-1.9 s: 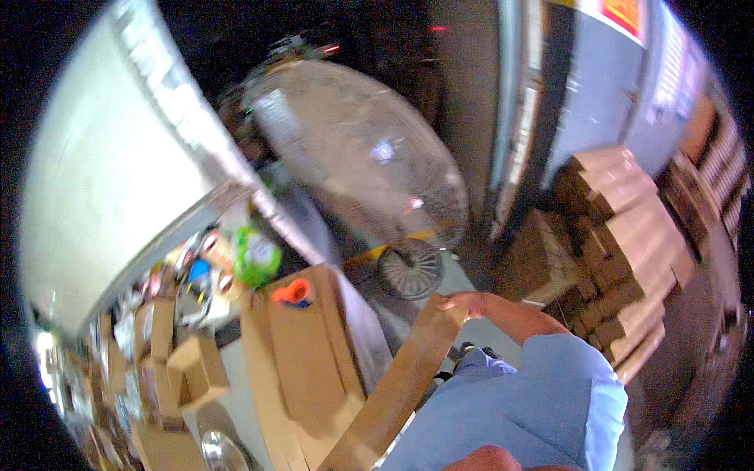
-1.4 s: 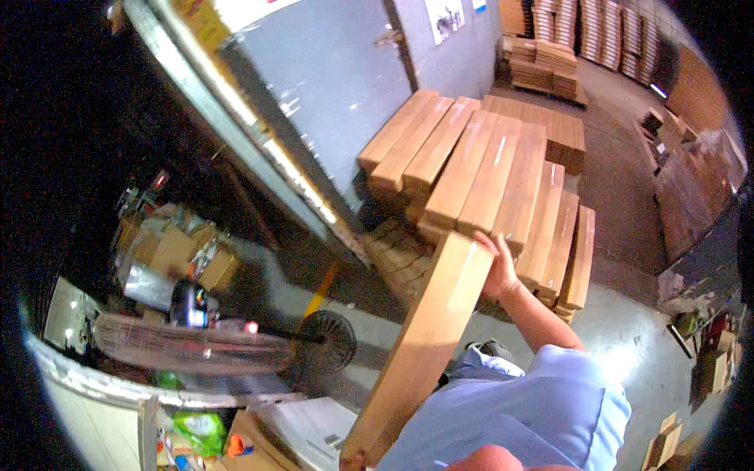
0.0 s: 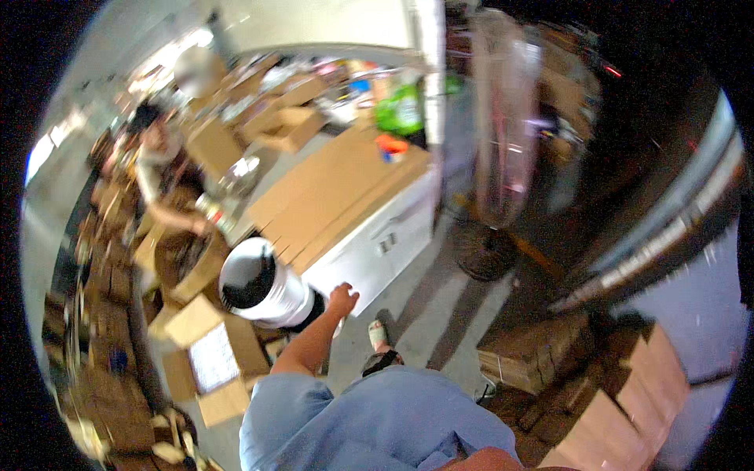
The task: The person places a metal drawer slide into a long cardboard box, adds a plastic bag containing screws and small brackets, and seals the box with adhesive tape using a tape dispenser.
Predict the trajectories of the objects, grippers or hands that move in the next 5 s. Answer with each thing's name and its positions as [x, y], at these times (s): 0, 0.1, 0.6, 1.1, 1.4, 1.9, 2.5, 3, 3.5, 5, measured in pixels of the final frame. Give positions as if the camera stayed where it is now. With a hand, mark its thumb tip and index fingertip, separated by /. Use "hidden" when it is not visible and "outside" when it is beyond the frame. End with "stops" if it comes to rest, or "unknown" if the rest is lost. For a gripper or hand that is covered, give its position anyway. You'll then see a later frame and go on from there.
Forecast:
bunch of black rods: hidden hidden [259, 255] [259, 259] [249, 233] [302, 190] [297, 191] [297, 182] stops
left hand: [357, 295]/[349, 287] [317, 295]/[308, 291] [268, 280]/[261, 269] [271, 276]/[273, 271] [261, 251]/[260, 251] [345, 170]/[339, 167] [293, 234]/[269, 236] [255, 250]/[248, 248] [243, 381]/[249, 391] [295, 224]/[288, 216]
right hand: [521, 399]/[523, 400] [510, 378]/[513, 379] [433, 297]/[436, 300] [412, 260]/[417, 257] [374, 214]/[374, 212] [353, 160]/[352, 159] [342, 191]/[339, 170] [349, 184]/[345, 169] [344, 197]/[338, 187] [394, 168]/[392, 157]

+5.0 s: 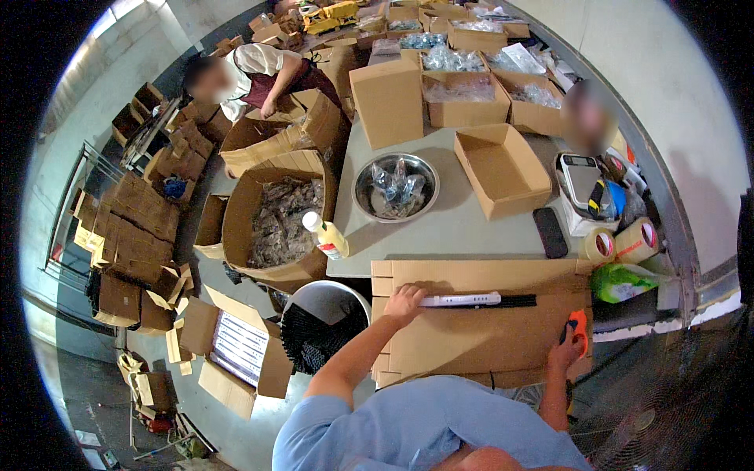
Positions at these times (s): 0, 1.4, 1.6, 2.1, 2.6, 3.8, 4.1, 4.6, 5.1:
orange and blue tape dispenser: [575, 333] [475, 241] stops
plastic bag of black parts: hidden [441, 340] [442, 345] [435, 340] [435, 340] [460, 331] stops
plastic bag of black parts: hidden [415, 174] [471, 240] [509, 312] [511, 299] [516, 306] stops
plastic bag of black parts: hidden [390, 190] [390, 190] [399, 174] [396, 189] [488, 317] [488, 325] [496, 329] [489, 335]
left hand: [423, 309]/[424, 292] [434, 338]/[424, 347] [439, 325]/[439, 319] [406, 194]/[390, 175] [400, 197]/[390, 180] [474, 346]/[468, 322] [470, 346]/[464, 328] [456, 331]/[462, 317] [467, 353]/[468, 327]
right hand: [562, 342]/[572, 328] [425, 188]/[419, 170] [490, 240]/[488, 227] [519, 319]/[523, 311] [500, 309]/[516, 289] [492, 327]/[489, 316] [491, 334]/[486, 321] [489, 342]/[516, 314] [503, 343]/[492, 321]

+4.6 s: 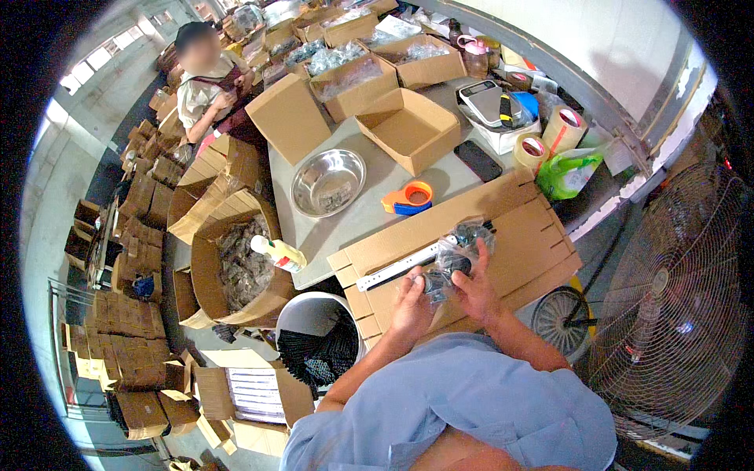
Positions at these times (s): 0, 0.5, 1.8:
plastic bag of black parts: [434, 286] [429, 286] [409, 298]
plastic bag of black parts: [454, 260] [450, 268] [504, 239]
left hand: [421, 281]/[423, 268] [440, 295]/[430, 272] [447, 289]/[424, 274]
right hand: [454, 275]/[471, 241] [467, 270]/[450, 257] [511, 222]/[510, 226]

